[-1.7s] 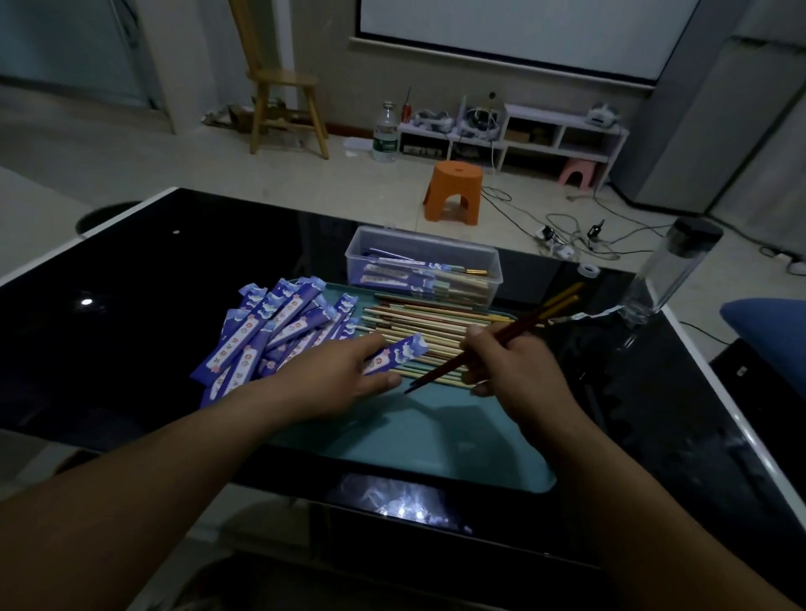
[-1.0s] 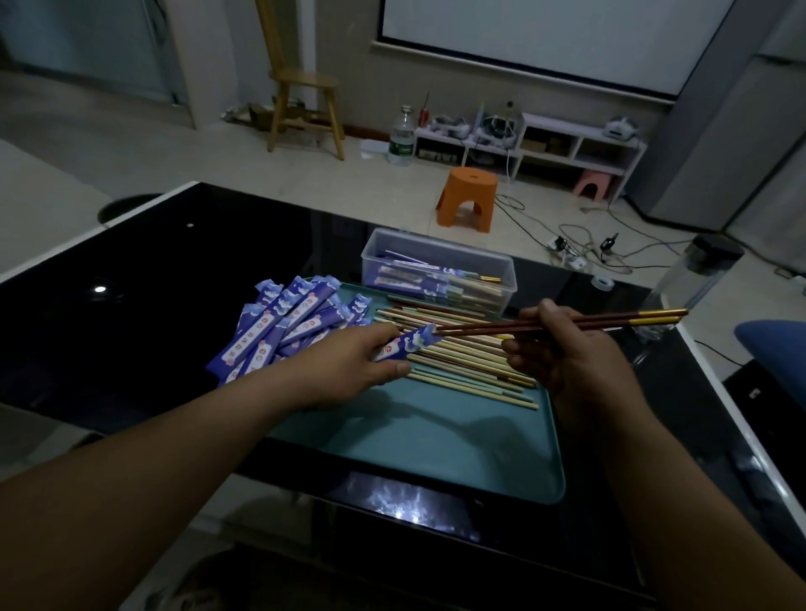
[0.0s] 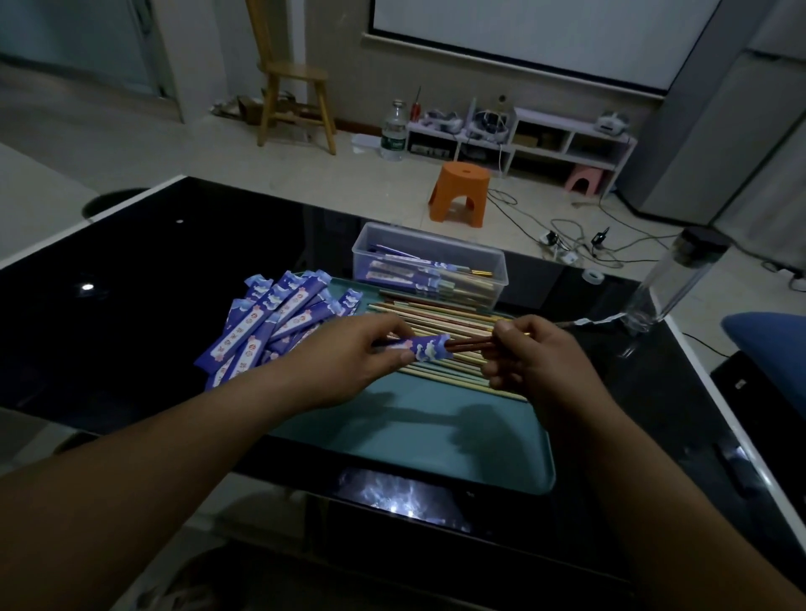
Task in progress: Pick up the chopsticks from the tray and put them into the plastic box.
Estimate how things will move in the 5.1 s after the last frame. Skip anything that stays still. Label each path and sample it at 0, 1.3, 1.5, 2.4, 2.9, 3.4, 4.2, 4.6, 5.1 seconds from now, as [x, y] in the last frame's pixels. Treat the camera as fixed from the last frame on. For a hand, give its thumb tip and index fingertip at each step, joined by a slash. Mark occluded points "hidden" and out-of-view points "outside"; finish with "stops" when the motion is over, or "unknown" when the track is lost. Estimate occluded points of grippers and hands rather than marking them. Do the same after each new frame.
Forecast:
dark red chopstick pair with gold ends: [451, 346] [439, 332] [437, 319] [440, 264] stops
purple paper chopstick sleeve: [393, 349] [399, 326] [397, 313] [403, 256] stops
pale green chopstick pair: hidden hidden [444, 372] [444, 372] [444, 372] [444, 372] [459, 364] [458, 372] [457, 384]
purple paper chopstick sleeve: hidden [337, 364] [337, 364] [337, 364] [338, 368] [340, 373] [352, 348] [362, 351] [370, 366]
left hand: [413, 349]/[412, 340] [370, 290]/[362, 315] [348, 264]/[358, 288] [344, 262]/[357, 284] [380, 318]/[383, 327] [353, 365]/[353, 354] [372, 344]/[364, 338] [392, 324]/[396, 342] [407, 334]/[405, 354]
right hand: [501, 325]/[495, 337] [507, 328]/[491, 346] [508, 320]/[497, 336] [496, 254]/[498, 266] [477, 342]/[474, 348] [465, 383]/[462, 380] [469, 371]/[474, 380] [448, 374]/[461, 394] [427, 374]/[445, 401]

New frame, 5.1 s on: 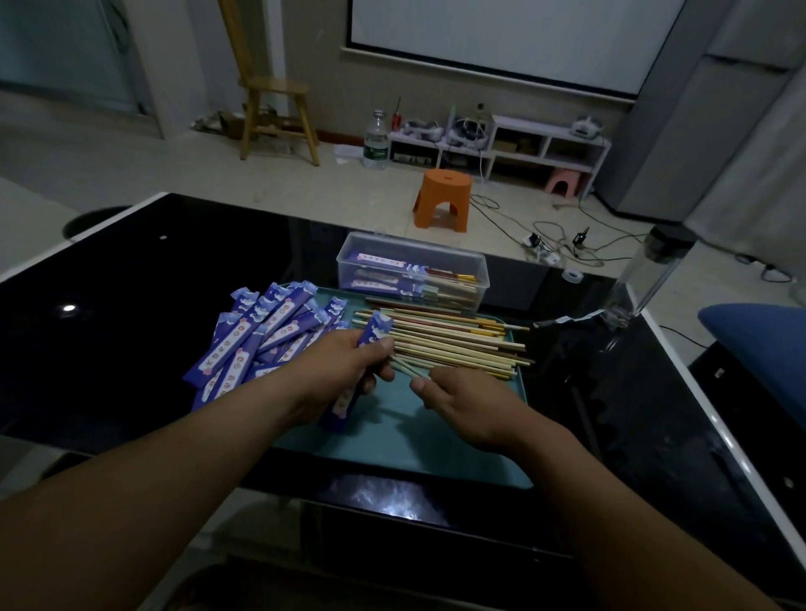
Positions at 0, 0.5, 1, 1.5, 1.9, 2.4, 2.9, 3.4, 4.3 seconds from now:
pale green chopstick pair: [441, 384] [442, 338] [457, 340] [490, 310] [482, 315] [429, 359] [406, 373] [429, 336] [435, 262]
purple paper chopstick sleeve: [356, 372] [342, 356] [368, 384] [360, 377] [358, 389] [367, 400] [369, 396] [411, 337] [423, 261]
left hand: [392, 339]/[391, 358] [369, 329]/[371, 333] [397, 349]/[403, 362] [390, 333]/[401, 362] [411, 369]/[391, 378] [415, 370]/[414, 390] [414, 368]/[417, 387] [382, 319]/[381, 332] [334, 264]/[335, 259]
right hand: [413, 377]/[432, 402] [483, 327]/[478, 342] [479, 317]/[464, 332] [524, 289]/[504, 300] [511, 291]/[492, 305] [449, 329]/[439, 344] [429, 346]/[423, 360] [480, 316]/[452, 331] [474, 271]/[465, 272]

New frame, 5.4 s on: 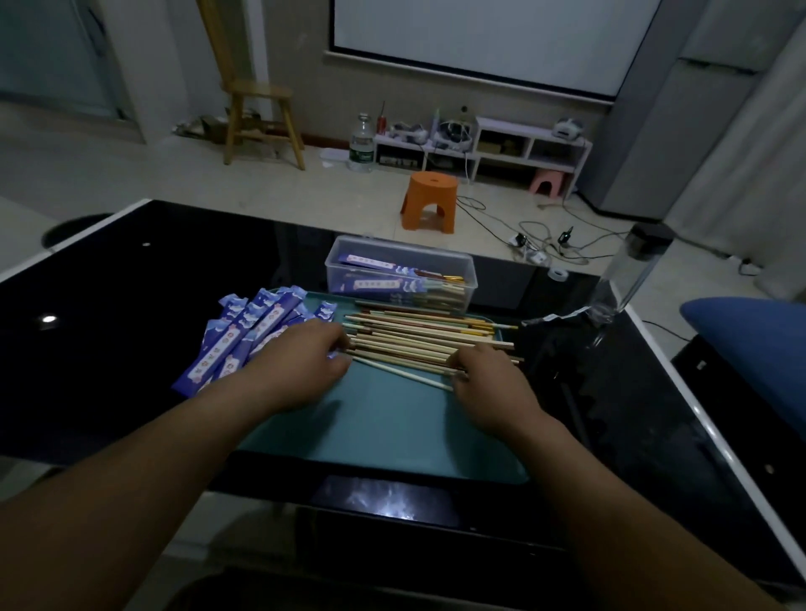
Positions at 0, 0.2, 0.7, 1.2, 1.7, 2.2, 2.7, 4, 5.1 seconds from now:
light bamboo chopstick pair: [418, 365] [418, 365] [419, 378] [424, 387] [425, 402] [427, 367] [441, 337] [497, 311] [434, 351]
purple paper chopstick sleeve: [300, 370] [300, 371] [309, 378] [311, 368] [323, 361] [322, 372] [338, 383] [349, 365] [341, 389]
left hand: [348, 353]/[346, 348] [327, 373]/[320, 361] [325, 376]/[325, 360] [330, 355]/[330, 356] [346, 358]/[349, 347] [353, 373]/[335, 376] [383, 380]/[369, 394] [391, 360]/[376, 367] [387, 369]/[384, 383]
right hand: [455, 376]/[449, 369] [452, 378]/[450, 373] [440, 377]/[437, 378] [443, 394]/[444, 390] [433, 413]/[450, 409] [434, 353]/[451, 346] [407, 341]/[398, 352] [480, 297]/[469, 306] [502, 312]/[482, 316]

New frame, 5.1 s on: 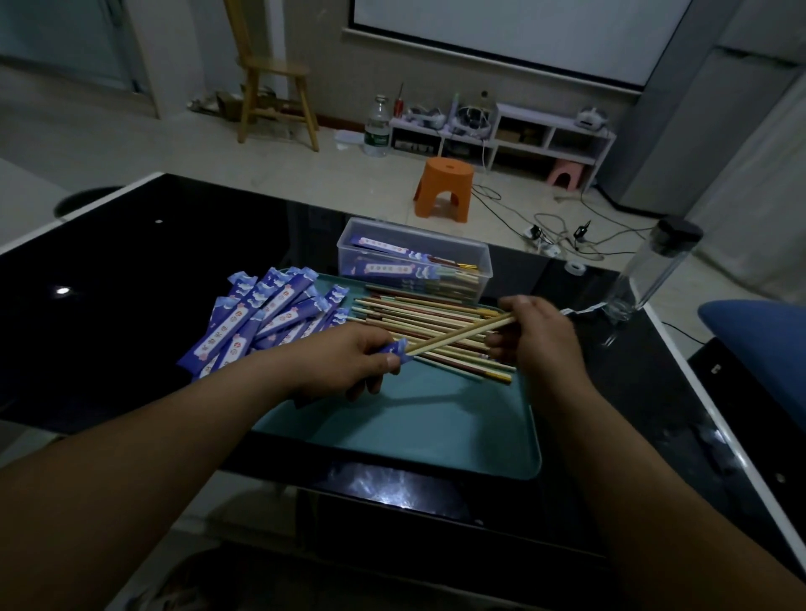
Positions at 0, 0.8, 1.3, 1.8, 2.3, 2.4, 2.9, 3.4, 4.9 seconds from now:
light bamboo chopstick pair: [447, 339] [446, 321] [437, 318] [439, 246] [425, 258] stops
purple paper chopstick sleeve: [350, 373] [396, 317] [380, 311] [400, 241] [393, 253] stops
bamboo chopstick pair with blue patterned end: hidden hidden hidden hidden hidden hidden hidden [444, 350] [444, 374]
left hand: [397, 355]/[394, 369] [366, 295]/[365, 316] [359, 296]/[362, 302] [321, 258]/[324, 258] [334, 275]/[340, 274] [343, 291]/[349, 294] [386, 364]/[393, 351] [383, 344]/[384, 343] [386, 350]/[390, 347]
right hand: [520, 302]/[499, 305] [494, 318]/[490, 320] [494, 319]/[488, 320] [500, 249]/[491, 250] [493, 279]/[484, 274] [482, 305]/[473, 305] [459, 367]/[447, 363] [472, 353]/[469, 350] [439, 383]/[450, 378]

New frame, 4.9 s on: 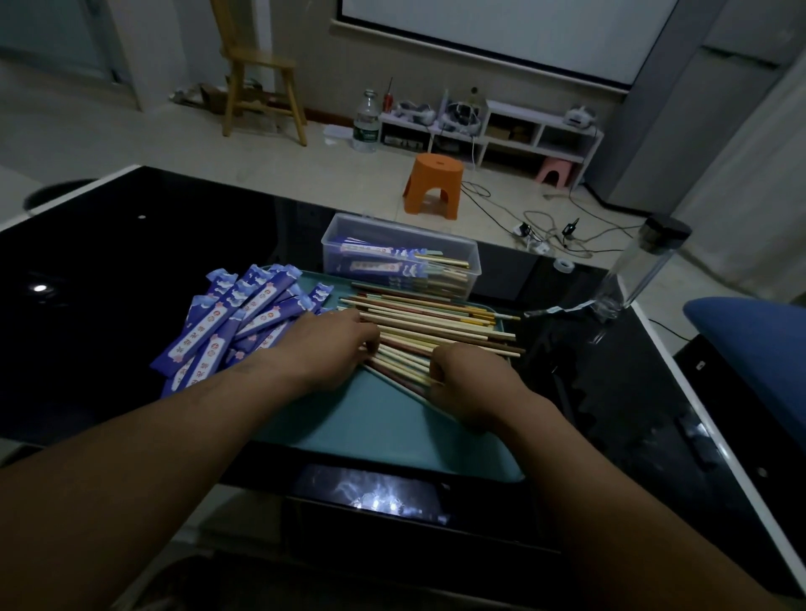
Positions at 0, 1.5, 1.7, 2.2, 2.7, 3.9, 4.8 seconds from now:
bamboo chopstick pair with blue patterned end: [432, 374] [461, 328] [459, 326] [465, 331] [460, 322] [485, 314] [513, 304]
purple paper chopstick sleeve: hidden hidden hidden hidden hidden [345, 358] [361, 355]
left hand: [372, 350]/[376, 347] [381, 325]/[374, 342] [383, 332]/[379, 349] [388, 322]/[373, 344] [356, 317]/[337, 324] [367, 340]/[373, 356] [376, 363]/[376, 349]
right hand: [427, 383]/[437, 379] [409, 325]/[403, 333] [412, 323]/[407, 334] [425, 306]/[415, 331] [453, 294]/[432, 321] [472, 293]/[454, 316] [496, 280]/[481, 303]

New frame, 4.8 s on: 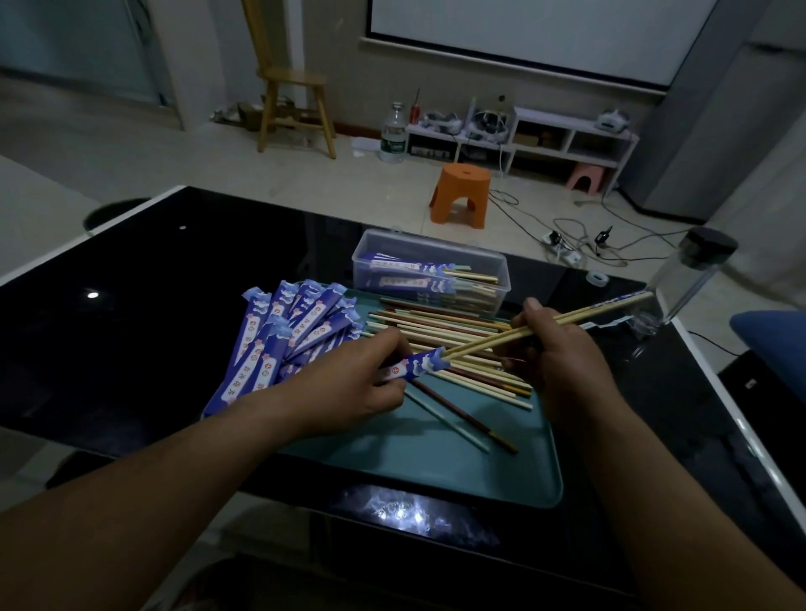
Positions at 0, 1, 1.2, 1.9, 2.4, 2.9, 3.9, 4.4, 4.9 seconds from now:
bamboo chopstick pair with blue patterned end: [544, 326] [441, 370] [441, 363] [455, 290] [439, 253] [439, 269] stops
purple paper chopstick sleeve: [390, 374] [386, 399] [390, 381] [417, 282] [408, 253] [405, 263] stops
cream chopstick pair: hidden hidden hidden [444, 374] [444, 374] [444, 374] [438, 377] [439, 370] [423, 359]
left hand: [405, 382]/[405, 369] [413, 381]/[405, 384] [413, 365]/[404, 371] [355, 268]/[348, 253] [348, 276]/[345, 266] [367, 310]/[369, 310] [343, 303]/[353, 302] [367, 328]/[368, 330] [388, 325]/[396, 333]
right hand: [526, 301]/[511, 324] [496, 331]/[483, 340] [497, 331]/[488, 345] [527, 303]/[513, 301] [492, 242]/[492, 248] [475, 351]/[475, 363] [470, 383]/[472, 384] [463, 384]/[469, 395] [450, 380]/[454, 390]

